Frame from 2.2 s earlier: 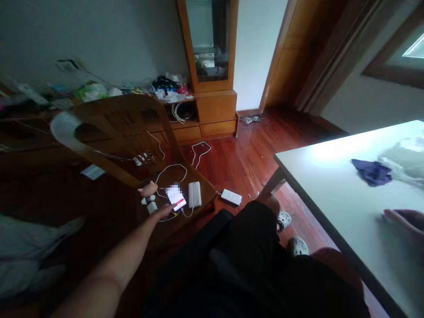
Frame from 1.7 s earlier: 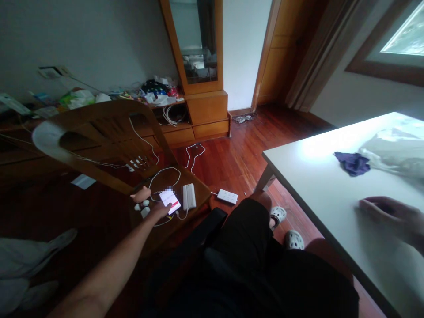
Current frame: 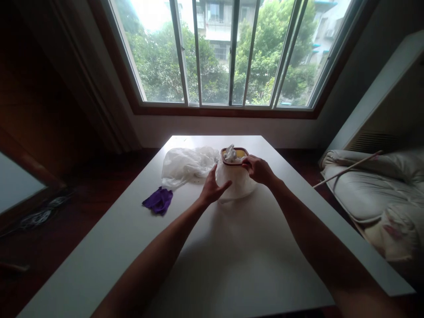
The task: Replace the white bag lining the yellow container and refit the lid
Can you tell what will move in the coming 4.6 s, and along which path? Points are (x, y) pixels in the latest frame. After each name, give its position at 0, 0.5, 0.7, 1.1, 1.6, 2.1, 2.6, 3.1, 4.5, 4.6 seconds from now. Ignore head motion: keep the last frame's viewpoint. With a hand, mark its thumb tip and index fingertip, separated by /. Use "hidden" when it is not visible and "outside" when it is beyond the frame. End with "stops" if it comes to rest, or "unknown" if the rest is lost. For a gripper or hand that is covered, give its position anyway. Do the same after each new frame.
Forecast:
red-brown ring lid: (235, 156) (235, 156) (233, 156) (232, 158) (240, 146) (267, 156) (269, 170) (268, 177) (278, 176) (278, 176)
right hand: (244, 165)/(242, 164) (242, 164)/(241, 164) (242, 166)/(240, 165) (242, 166)/(240, 165) (250, 155)/(248, 154) (271, 164)/(270, 164) (269, 178)/(269, 178) (268, 186)/(269, 185) (239, 170)/(239, 167) (240, 170)/(239, 167)

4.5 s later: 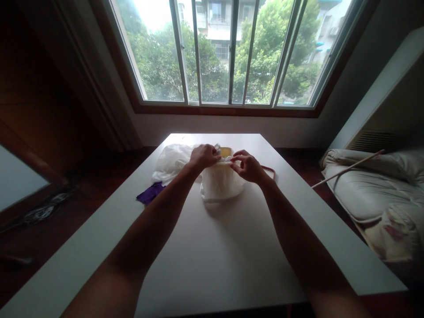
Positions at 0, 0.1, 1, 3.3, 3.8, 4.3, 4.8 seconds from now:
small knotted bag of rubbish: (217, 151) (218, 152) (220, 146) (204, 125) (217, 142) (220, 150) (216, 148)
left hand: (220, 158)/(217, 157) (219, 156)/(216, 157) (217, 140)/(217, 139) (192, 94)/(190, 97) (209, 120)/(207, 122) (218, 149)/(217, 149) (192, 165)/(195, 162)
right hand: (230, 165)/(230, 162) (230, 165)/(230, 162) (232, 165)/(231, 163) (232, 165)/(232, 164) (237, 163)/(235, 161) (240, 162)/(238, 159) (244, 175)/(242, 168)

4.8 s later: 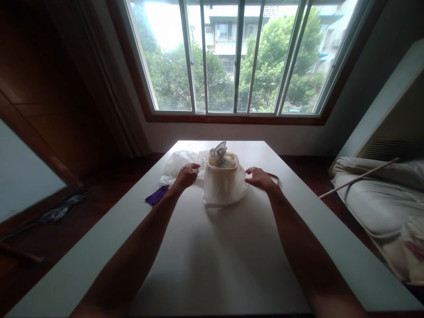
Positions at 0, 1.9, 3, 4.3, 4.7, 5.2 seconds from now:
white plastic liner bag: (225, 185) (222, 175) (221, 163) (213, 157) (214, 158) (218, 151)
left hand: (197, 170)/(200, 167) (198, 172)/(197, 175) (198, 147)/(198, 148) (213, 128)/(210, 132) (212, 133)/(211, 131) (221, 152)/(215, 135)

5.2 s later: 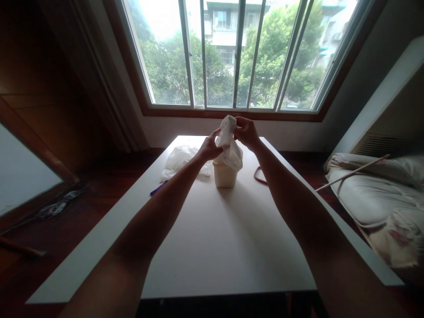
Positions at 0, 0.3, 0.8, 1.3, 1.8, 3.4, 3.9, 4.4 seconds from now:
white plastic liner bag: (229, 147) (231, 146) (230, 143) (226, 144) (230, 140) (255, 120) (248, 143) (243, 155)
yellow plastic container: (226, 175) (226, 175) (226, 175) (226, 175) (225, 173) hidden hidden (236, 147)
left hand: (227, 148)/(221, 131) (225, 140)/(225, 141) (227, 138)/(225, 141) (223, 150)/(214, 132) (225, 174)/(207, 150) unknown
right hand: (230, 129)/(228, 125) (238, 133)/(238, 122) (226, 146)/(231, 132) (227, 137)/(226, 135) (230, 124)/(233, 121) (263, 82)/(267, 82) (258, 112)/(260, 112) (248, 130)/(250, 132)

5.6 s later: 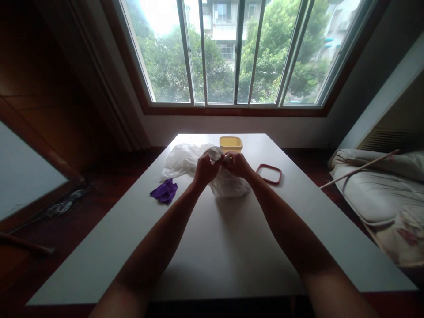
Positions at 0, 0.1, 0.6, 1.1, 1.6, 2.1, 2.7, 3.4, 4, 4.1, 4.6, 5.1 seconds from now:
white plastic liner bag: (229, 178) (228, 176) (226, 170) (225, 168) (223, 168) (224, 171) (225, 177) stops
left hand: (223, 156)/(220, 155) (217, 153)/(216, 155) (197, 145)/(198, 152) unknown
right hand: (222, 162)/(223, 161) (224, 160)/(225, 156) (255, 139)/(253, 147) (263, 143)/(263, 146) (257, 148)/(258, 145) (225, 164)/(224, 161) (222, 149)/(225, 148) (213, 149)/(217, 149) (217, 146)/(219, 150) (217, 147)/(217, 150) (218, 151)/(221, 155) (222, 156)/(224, 148)

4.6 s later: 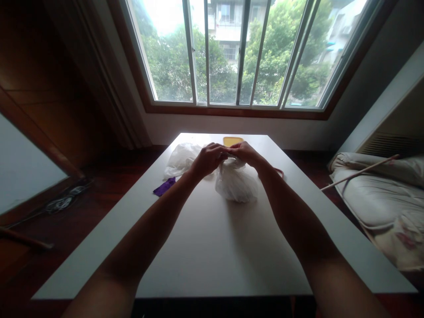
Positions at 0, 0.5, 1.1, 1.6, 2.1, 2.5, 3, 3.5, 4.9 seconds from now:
white plastic liner bag: (235, 180) (233, 180) (233, 179) (234, 176) (233, 178) (233, 179) (234, 179) (234, 183) (245, 174)
left hand: (229, 158)/(230, 155) (226, 154)/(226, 151) (224, 147)/(224, 145) (218, 150)/(216, 150) (207, 153)/(207, 156) (205, 157)/(205, 160) (204, 157)/(203, 160) (229, 159)/(224, 147) (228, 148)/(224, 137)
right hand: (226, 151)/(228, 156) (230, 156)/(232, 149) (227, 154)/(230, 152) (240, 151)/(243, 153) (260, 155)/(261, 157) (266, 161)/(268, 163) (266, 159)/(269, 161) (233, 146)/(237, 146) (242, 146)/(251, 151)

